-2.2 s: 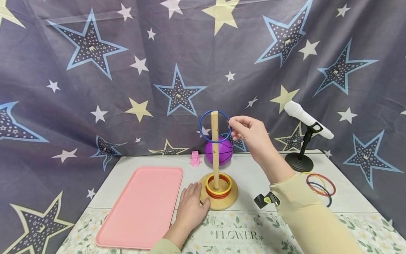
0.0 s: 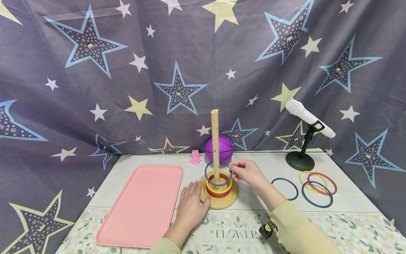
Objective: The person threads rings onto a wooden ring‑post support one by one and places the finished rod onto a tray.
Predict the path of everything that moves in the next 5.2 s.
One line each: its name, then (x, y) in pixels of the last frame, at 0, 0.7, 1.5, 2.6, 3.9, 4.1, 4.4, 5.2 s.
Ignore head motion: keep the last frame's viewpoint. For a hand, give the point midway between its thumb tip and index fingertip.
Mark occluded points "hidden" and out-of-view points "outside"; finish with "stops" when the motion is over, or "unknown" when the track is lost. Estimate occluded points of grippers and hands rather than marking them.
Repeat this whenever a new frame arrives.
blue plastic ring: (218, 174) (219, 179) stops
right hand: (224, 166) (225, 173) (226, 175) (252, 167) (288, 177) (288, 177) (287, 178) (286, 181)

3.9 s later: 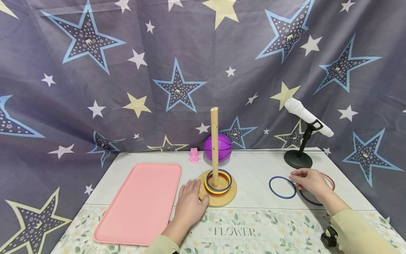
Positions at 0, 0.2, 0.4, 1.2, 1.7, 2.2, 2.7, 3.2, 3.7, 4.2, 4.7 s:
blue plastic ring: (282, 188) (282, 188) (282, 188) (282, 188) (282, 189) (282, 188) (279, 182) (271, 165) (260, 149) (250, 135) (237, 120)
right hand: (286, 175) (286, 176) (285, 177) (284, 180) (284, 182) (285, 181) (282, 175) (273, 157) (262, 142) (253, 128) (241, 114)

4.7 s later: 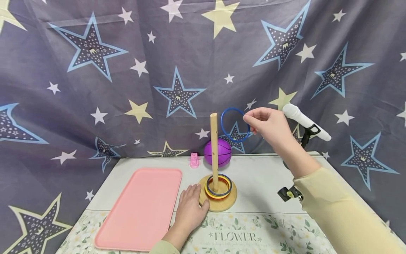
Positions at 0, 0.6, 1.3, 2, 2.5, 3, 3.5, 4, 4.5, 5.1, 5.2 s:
blue plastic ring: (236, 125) (221, 123) (218, 134) (218, 151) (217, 162) (217, 173) (219, 180) (220, 184) stops
right hand: (240, 119) (228, 118) (225, 130) (224, 145) (223, 156) (223, 167) (224, 173) (226, 177) (225, 176) (237, 170) (242, 169)

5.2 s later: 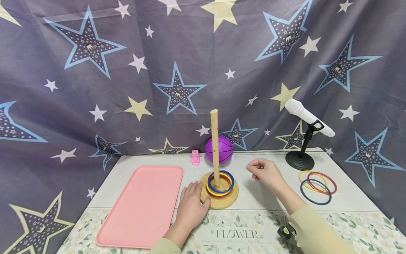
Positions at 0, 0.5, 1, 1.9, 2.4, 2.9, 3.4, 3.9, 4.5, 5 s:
blue plastic ring: (315, 192) (315, 192) (315, 192) (315, 192) (315, 192) (315, 192) (316, 192) (317, 192) (311, 182) (299, 167)
right hand: (243, 167) (265, 164) (281, 165) (316, 174) (325, 179) (320, 185) (320, 187) (320, 187) (315, 175) (302, 161)

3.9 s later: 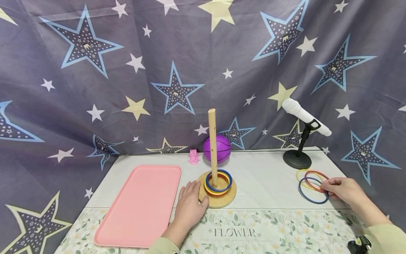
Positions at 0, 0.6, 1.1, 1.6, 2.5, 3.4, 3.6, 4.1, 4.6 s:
blue plastic ring: (313, 190) (308, 181) (296, 166) (282, 154) (254, 134) (226, 121) (222, 121) (217, 125) (218, 137)
right hand: (317, 186) (312, 174) (299, 159) (285, 145) (259, 126) (234, 114) (230, 114) (226, 118) (225, 130)

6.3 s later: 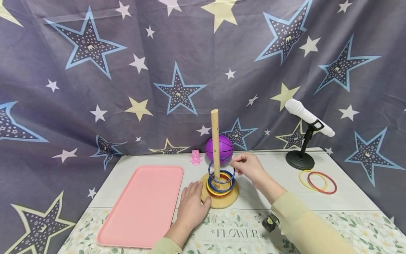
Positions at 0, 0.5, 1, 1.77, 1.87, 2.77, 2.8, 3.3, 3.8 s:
blue plastic ring: (222, 171) (222, 178) stops
right hand: (226, 163) (226, 170) (226, 173) (228, 171) (230, 170) (256, 164) (257, 163) (277, 161) (297, 161)

